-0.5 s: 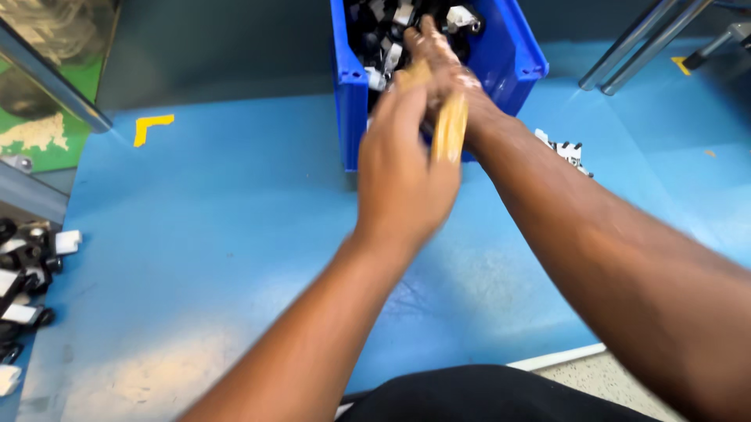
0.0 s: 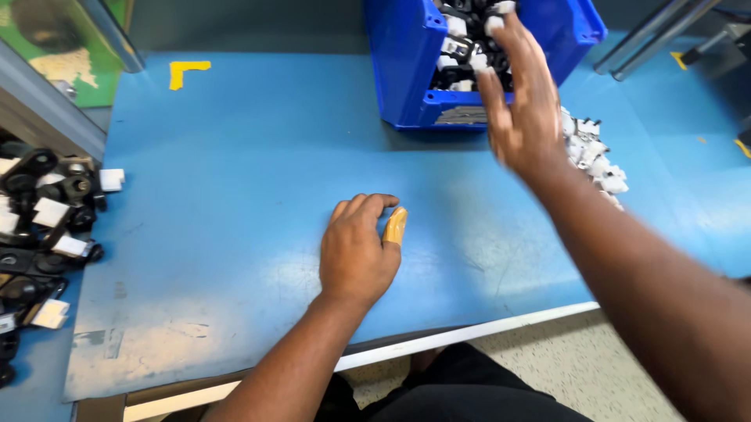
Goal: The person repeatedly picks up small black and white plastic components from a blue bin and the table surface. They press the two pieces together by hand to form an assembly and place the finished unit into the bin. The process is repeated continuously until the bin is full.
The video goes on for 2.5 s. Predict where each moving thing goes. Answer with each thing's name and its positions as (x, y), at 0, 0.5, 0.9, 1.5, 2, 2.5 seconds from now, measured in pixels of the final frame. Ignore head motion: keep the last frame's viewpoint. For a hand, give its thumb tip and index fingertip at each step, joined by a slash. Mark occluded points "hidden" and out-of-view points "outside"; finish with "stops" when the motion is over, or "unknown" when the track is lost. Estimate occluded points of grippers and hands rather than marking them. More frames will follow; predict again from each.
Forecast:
left hand: (396, 222)/(393, 205) (422, 223)/(417, 214) (453, 217)/(447, 209) (447, 216)/(440, 207) (415, 224)/(403, 224) (397, 362)/(386, 351)
right hand: (485, 79)/(512, 24) (536, 215)/(552, 200) (566, 223)/(574, 205) (553, 222)/(561, 206) (519, 231)/(528, 216) (527, 245)/(537, 223)

